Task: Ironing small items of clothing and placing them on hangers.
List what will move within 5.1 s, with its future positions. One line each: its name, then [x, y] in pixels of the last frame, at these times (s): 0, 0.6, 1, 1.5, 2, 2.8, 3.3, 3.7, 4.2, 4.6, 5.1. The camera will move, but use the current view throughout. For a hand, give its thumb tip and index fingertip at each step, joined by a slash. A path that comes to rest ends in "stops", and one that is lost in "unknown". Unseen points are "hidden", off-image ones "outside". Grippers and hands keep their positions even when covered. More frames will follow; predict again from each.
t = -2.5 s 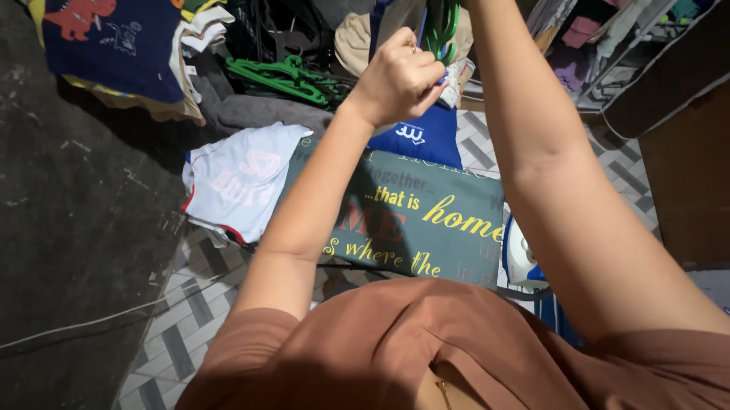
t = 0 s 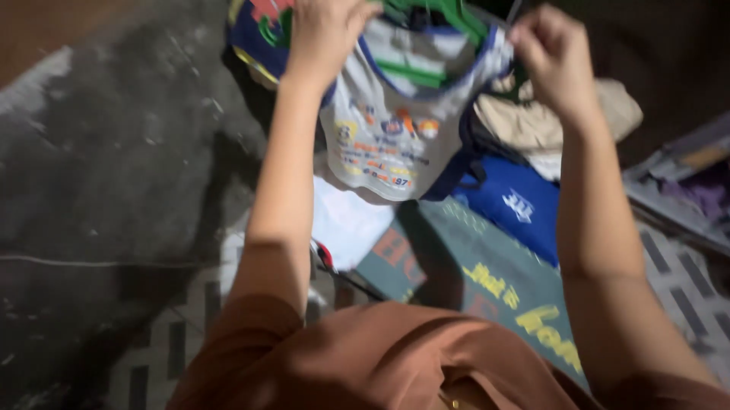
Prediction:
grey printed baby tank top with blue trim: [394, 131] [306, 89] [295, 25] [293, 28] [323, 50] stops
green plastic hanger: [431, 23] outside outside outside hidden hidden hidden hidden hidden hidden hidden
navy and white jersey with red trim: [348, 225] [348, 225] [348, 225] [348, 225] [366, 198] [433, 229] [514, 269] [530, 284] [529, 282] [579, 246] [515, 257]
left hand: [374, 8]/outside outside [250, 51]/[197, 39] [197, 4]/outside [328, 104]/[312, 85] [467, 291]/[463, 286] [520, 246]/[520, 241] [548, 230]/[541, 226] outside [564, 352]/[570, 265] [506, 204]/[494, 211]
right hand: [514, 38]/[519, 45] [387, 59]/[393, 24] outside [345, 66]/[357, 71] [357, 184]/[363, 163] [495, 232]/[461, 227] [554, 272]/[544, 264] [594, 300]/[593, 297] [560, 276]/[561, 276] [534, 226]/[541, 226] [620, 239]/[630, 222]

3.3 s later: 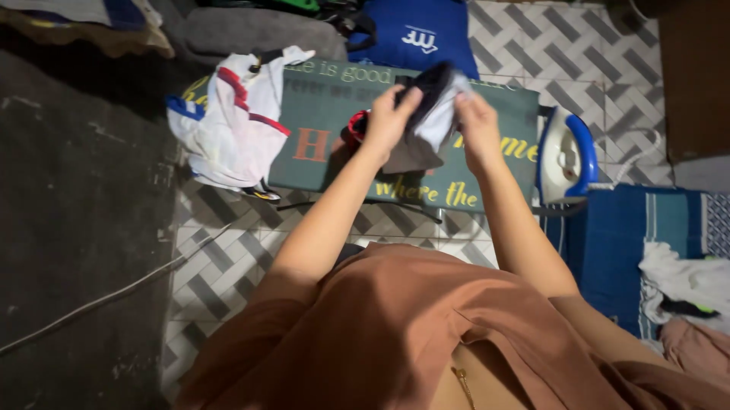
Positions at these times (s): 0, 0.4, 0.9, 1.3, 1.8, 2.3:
navy and white jersey with red trim: [420, 120] [437, 127] [437, 125] [462, 59] [416, 108] [423, 37]
left hand: [415, 93]/[414, 88] [423, 62]/[417, 62] [585, 214]/[602, 202] [487, 171]/[457, 87] [382, 57]/[377, 71] [375, 77]/[395, 73]
right hand: [455, 100]/[444, 97] [499, 104]/[497, 101] [463, 99]/[465, 98] [421, 62]/[427, 58] [500, 24]/[499, 0] outside

